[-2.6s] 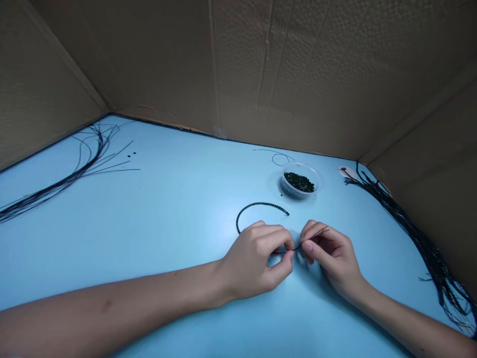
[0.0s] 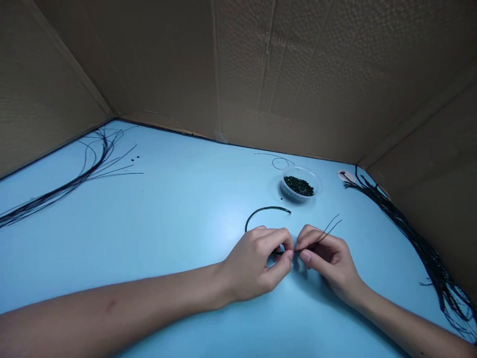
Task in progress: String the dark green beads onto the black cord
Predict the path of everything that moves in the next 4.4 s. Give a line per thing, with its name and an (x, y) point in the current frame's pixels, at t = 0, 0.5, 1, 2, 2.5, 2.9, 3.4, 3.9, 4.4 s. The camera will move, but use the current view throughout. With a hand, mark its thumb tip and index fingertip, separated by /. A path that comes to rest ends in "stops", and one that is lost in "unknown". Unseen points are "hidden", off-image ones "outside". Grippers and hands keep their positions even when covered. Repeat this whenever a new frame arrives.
black cord strung with dark green beads: (248, 220) (249, 219) (250, 221) (248, 222) (241, 208) (238, 207) stops
left hand: (290, 253)/(293, 260) (289, 259)/(290, 264) (290, 266)/(289, 269) (278, 264)/(278, 263) (272, 250)/(291, 242) (293, 255)/(296, 259) (292, 254)/(293, 260) (288, 248)/(291, 256) (288, 247)/(291, 255)
right hand: (302, 250)/(298, 253) (299, 253)/(300, 260) (299, 257)/(305, 270) (323, 234)/(331, 252) (308, 241)/(313, 261) (300, 253)/(304, 268) (298, 254)/(301, 268) (321, 192)/(320, 201) (311, 182)/(308, 187)

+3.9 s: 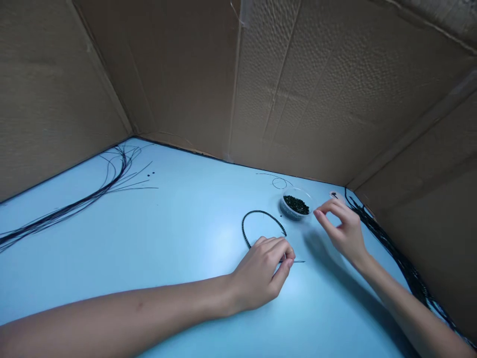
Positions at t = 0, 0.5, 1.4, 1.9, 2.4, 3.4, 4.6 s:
dark green bead: hidden hidden (302, 252) (301, 252) (302, 258) (297, 263) (299, 262)
right hand: (315, 211)/(314, 219) (306, 202)/(303, 206) (304, 253)/(304, 258) (304, 253)/(303, 255) (303, 259)/(302, 264) (299, 263)/(299, 269) (300, 263)/(300, 268)

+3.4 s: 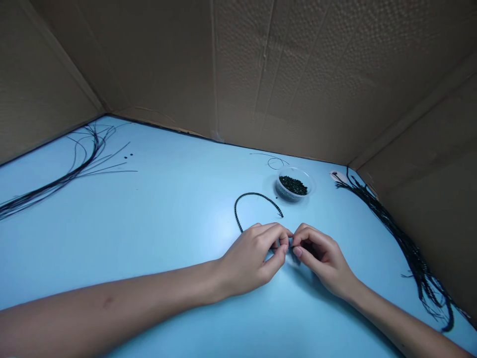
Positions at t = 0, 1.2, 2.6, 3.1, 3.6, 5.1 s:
black cord strung with dark green beads: (236, 206) (236, 207) (235, 205) (236, 205) (235, 207) (249, 216)

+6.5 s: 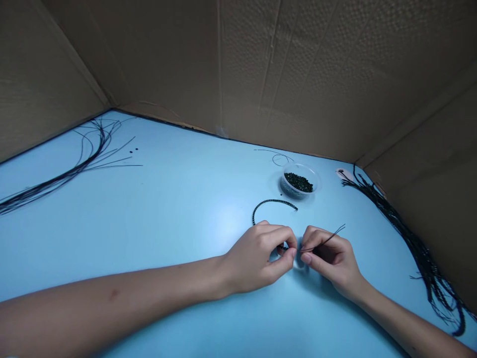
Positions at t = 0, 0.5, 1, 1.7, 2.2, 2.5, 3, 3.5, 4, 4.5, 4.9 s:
right hand: (301, 254)/(306, 260) (301, 255)/(307, 262) (301, 254)/(306, 262) (301, 254)/(305, 260) (300, 254)/(305, 261) (301, 254)/(306, 261) (301, 253)/(306, 265) (302, 252)/(304, 264) (302, 252)/(305, 263) (302, 251)/(304, 263) (309, 243)/(308, 252)

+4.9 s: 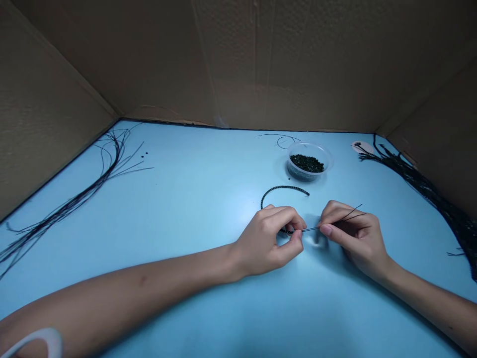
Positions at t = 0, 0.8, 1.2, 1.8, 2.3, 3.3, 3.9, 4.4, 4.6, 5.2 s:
black cord strung with dark green beads: (262, 199) (261, 199) (251, 194) (249, 194) (248, 194) (244, 194) (243, 195) (244, 195) (244, 193) (246, 190)
dark green bead: hidden hidden hidden hidden hidden hidden hidden (318, 163) (318, 154) (311, 208)
left hand: (298, 234)/(300, 239) (283, 237)/(278, 235) (297, 235)/(309, 231) (304, 241)/(307, 244) (302, 241)/(305, 245) (299, 240)/(302, 244) (299, 238)/(301, 243) (300, 234)/(301, 239) (301, 233)/(300, 239) (299, 226)/(300, 234)
right hand: (320, 226)/(320, 234) (332, 213)/(336, 222) (320, 232)/(318, 239) (317, 242)/(311, 247) (320, 241)/(315, 249) (316, 159)/(312, 163) (319, 155)/(316, 158) (323, 163)/(317, 165) (322, 156)/(317, 159) (315, 212)/(307, 208)

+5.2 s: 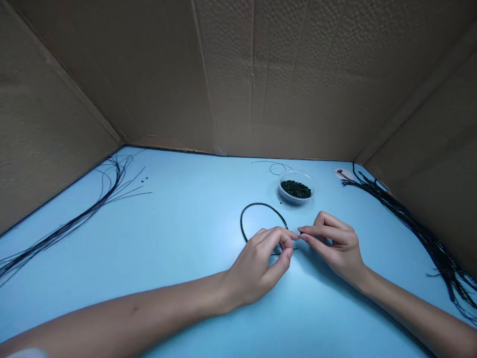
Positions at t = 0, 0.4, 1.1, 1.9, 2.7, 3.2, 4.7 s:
dark green bead: (300, 233) (297, 236) (296, 235) (298, 245) stops
right hand: (304, 236)/(296, 233) (303, 237)/(295, 238) (300, 236)/(299, 242) (299, 242)/(300, 248) stops

